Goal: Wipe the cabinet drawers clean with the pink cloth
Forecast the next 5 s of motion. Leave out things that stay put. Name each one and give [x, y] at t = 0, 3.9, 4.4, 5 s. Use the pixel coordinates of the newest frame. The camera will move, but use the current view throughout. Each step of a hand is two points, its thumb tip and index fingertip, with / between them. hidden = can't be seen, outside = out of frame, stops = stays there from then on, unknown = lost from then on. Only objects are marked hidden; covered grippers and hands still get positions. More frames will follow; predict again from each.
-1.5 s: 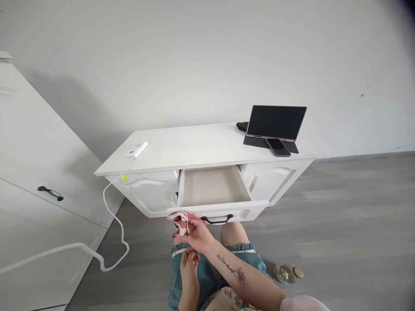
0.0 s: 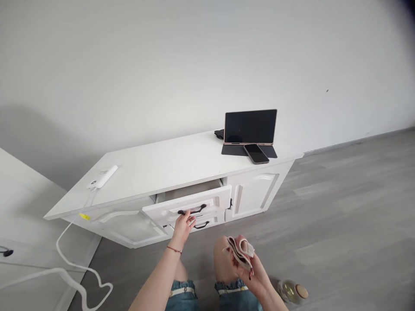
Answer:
pink cloth: [241, 251] hidden [229, 249] [181, 242]
white drawer with black handle: [189, 205] [191, 197] stops
white drawer with black handle: [198, 221] [199, 227] [202, 242] [206, 256]
left hand: [191, 210]/[188, 213] [200, 236]/[198, 234] [202, 256]/[200, 252] [205, 266]/[202, 260]

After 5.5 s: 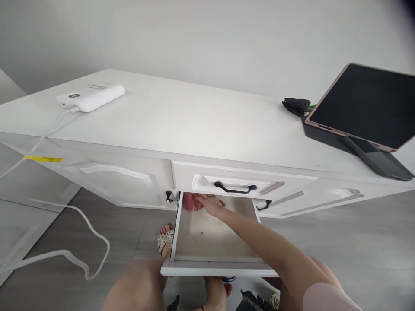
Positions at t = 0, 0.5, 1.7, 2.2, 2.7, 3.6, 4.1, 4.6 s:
pink cloth: [191, 201] [200, 207] hidden [223, 230] [219, 230] [222, 214] [185, 220] [217, 221]
white drawer with black handle: [222, 257] [220, 255] [219, 254] [219, 253] [220, 238] [222, 215] [227, 216] [220, 212]
left hand: [214, 271]/[215, 272] [216, 261]/[216, 266] stops
right hand: [202, 204]/[194, 202] [211, 213]/[202, 206] unknown

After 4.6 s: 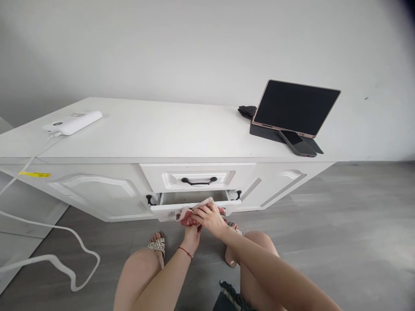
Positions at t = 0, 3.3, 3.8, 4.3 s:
pink cloth: [192, 214] [242, 211] [224, 219] [220, 219]
white drawer with black handle: [196, 207] [195, 201] [196, 197] [199, 199]
left hand: [200, 221]/[198, 215] [194, 204]/[192, 202] [194, 202]/[191, 198] [195, 210]/[193, 208]
right hand: [199, 220]/[193, 216] [245, 207]/[245, 205] [226, 212]/[225, 213] [224, 212]/[222, 210]

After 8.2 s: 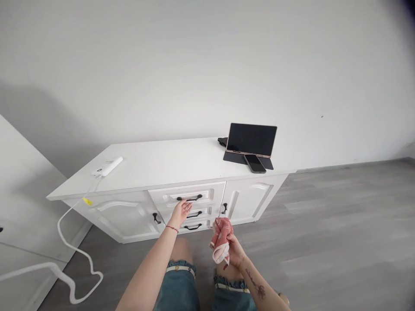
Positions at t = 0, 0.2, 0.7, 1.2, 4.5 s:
pink cloth: [221, 238] [226, 242] [225, 231] [223, 216] [196, 193]
white drawer with black handle: [188, 195] [188, 198] [190, 213] [190, 229] [192, 237]
left hand: [186, 201]/[185, 200] [187, 202]/[185, 204] [188, 223]/[185, 226] [188, 241]/[185, 246] [186, 250]/[183, 260]
right hand: [225, 237]/[219, 231] [231, 241]/[225, 241] unknown

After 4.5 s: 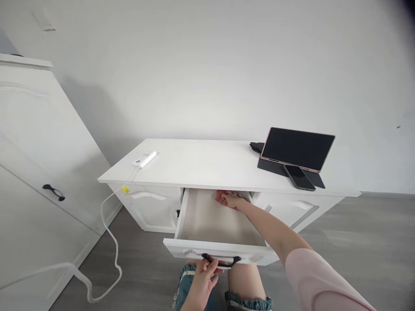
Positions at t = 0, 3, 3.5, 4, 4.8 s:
pink cloth: [222, 197] [247, 232] [243, 238] [187, 237] [246, 229]
white drawer with black handle: [219, 244] [218, 223] stops
left hand: [215, 259]/[210, 268] [218, 237]/[215, 240] [219, 237]/[215, 240] [180, 259]/[179, 261] [205, 230]/[208, 234]
right hand: [228, 207]/[224, 201] [256, 242]/[244, 233] [223, 250]/[220, 236] [191, 233]/[191, 232] [250, 227]/[244, 220]

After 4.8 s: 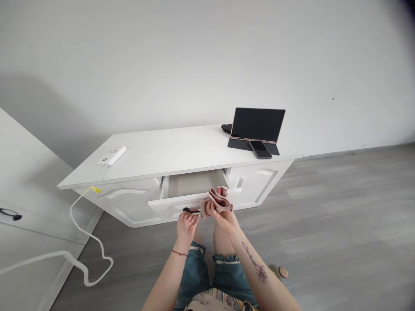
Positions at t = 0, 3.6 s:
white drawer with black handle: [195, 200] [193, 182]
left hand: [186, 211]/[187, 214] [198, 221]/[195, 223]

